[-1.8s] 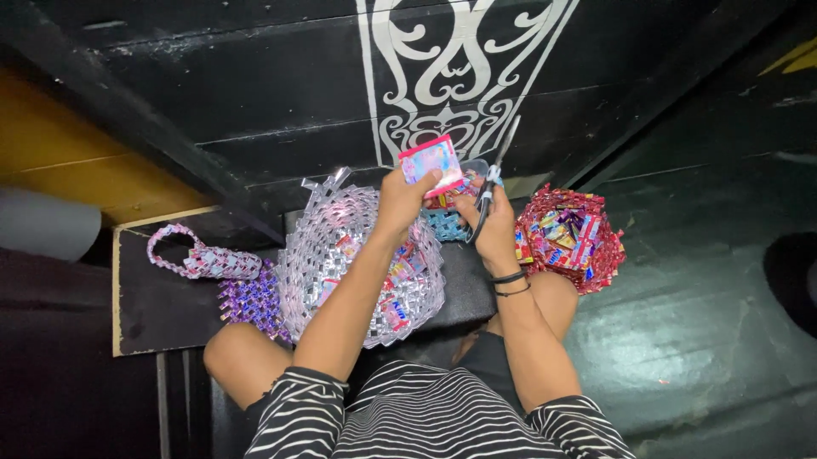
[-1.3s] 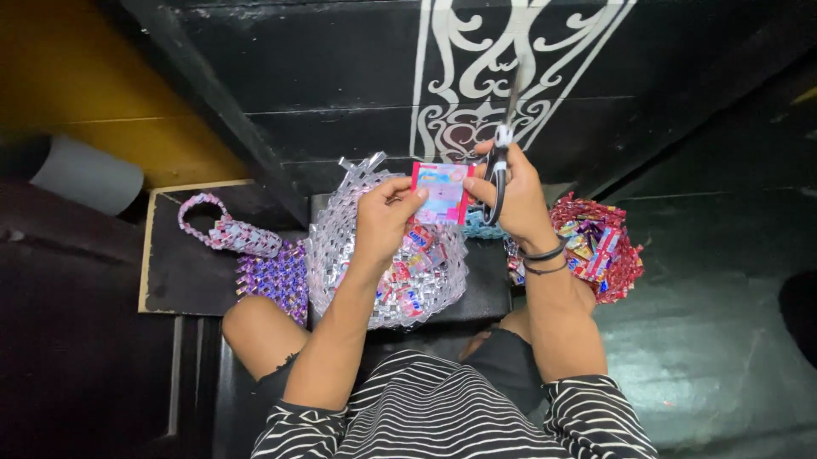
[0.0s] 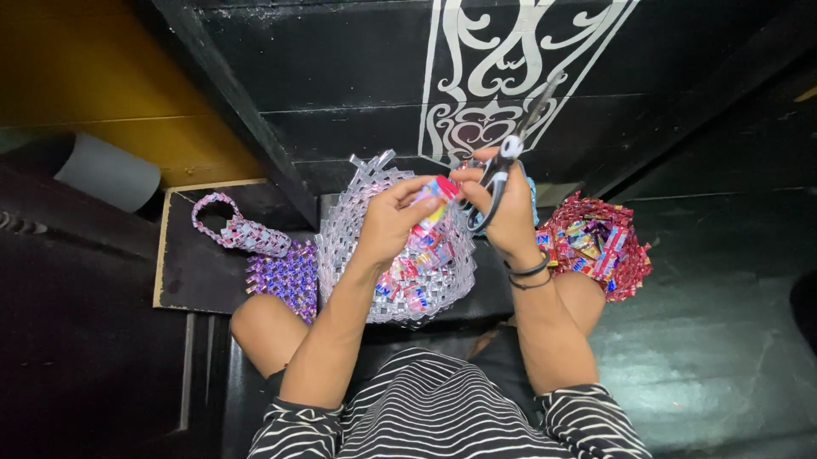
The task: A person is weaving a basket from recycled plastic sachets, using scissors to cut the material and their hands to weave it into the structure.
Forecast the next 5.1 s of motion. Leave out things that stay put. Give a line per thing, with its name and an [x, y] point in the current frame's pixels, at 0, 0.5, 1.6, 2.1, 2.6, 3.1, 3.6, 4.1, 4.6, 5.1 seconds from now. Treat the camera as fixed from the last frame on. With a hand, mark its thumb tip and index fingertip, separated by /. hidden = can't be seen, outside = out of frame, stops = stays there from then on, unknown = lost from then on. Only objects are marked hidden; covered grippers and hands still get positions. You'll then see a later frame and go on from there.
pink plastic detergent sachet: [435, 198] [439, 203] [438, 221] [434, 224] [444, 216] [448, 205] [449, 200] [460, 191] [456, 202] [454, 204]
scissors with black and white handles: [512, 147] [505, 166] [499, 166] [495, 165] [515, 164] [529, 162] [539, 171] [553, 186] [548, 181] [488, 193]
left hand: [439, 203]/[434, 178] [445, 207]/[434, 186] [437, 202]/[434, 192] [433, 198]/[430, 197] [441, 209]/[438, 205] [437, 209]/[438, 205] [435, 205]/[433, 211] [440, 200]/[442, 203] [435, 195]/[440, 205] [451, 206]/[447, 211]
right hand: [466, 184]/[479, 156] [449, 200]/[475, 170] [445, 207]/[469, 174] [444, 205]/[466, 175] [454, 198]/[477, 170] [462, 185]/[491, 165] [468, 183]/[499, 167] [483, 180]/[516, 174] [480, 197]/[507, 181] [460, 214]/[471, 190]

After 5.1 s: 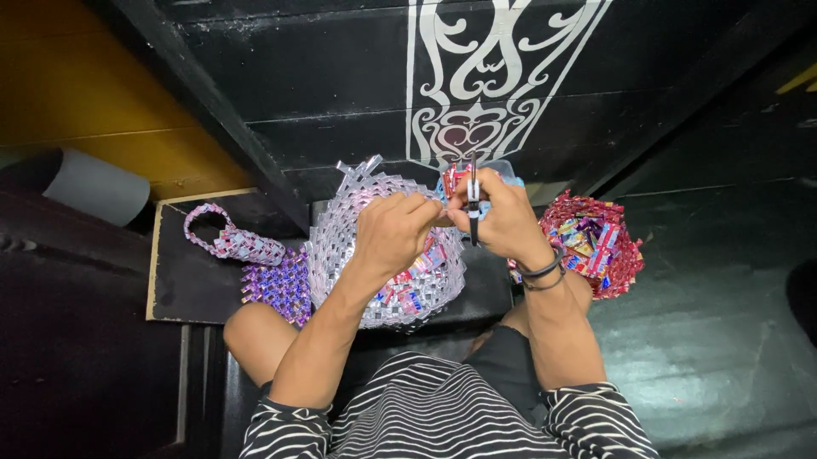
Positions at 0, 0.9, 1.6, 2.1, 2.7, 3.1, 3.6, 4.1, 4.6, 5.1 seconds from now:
pink plastic detergent sachet: [440, 207] [429, 193] [441, 187] [429, 163] [411, 183] [410, 185] [410, 185] [406, 187] stops
scissors with black and white handles: [474, 194] [507, 182] [526, 182] [467, 258] [436, 248] [434, 247] [434, 247] [430, 248] stops
left hand: [436, 209]/[434, 214] [433, 203]/[415, 189] [439, 203]/[428, 189] [429, 176]/[420, 168] [419, 195]/[403, 182] [418, 199]/[401, 183] [415, 198]/[398, 182] [403, 185]/[401, 187] [394, 186]/[395, 189] [394, 185]/[395, 189]
right hand: [447, 216]/[456, 192] [452, 203]/[476, 184] [470, 203]/[490, 189] [450, 297]/[452, 264] [422, 289]/[424, 258] [422, 287]/[424, 258] [423, 284]/[424, 260] [420, 284]/[422, 261] stops

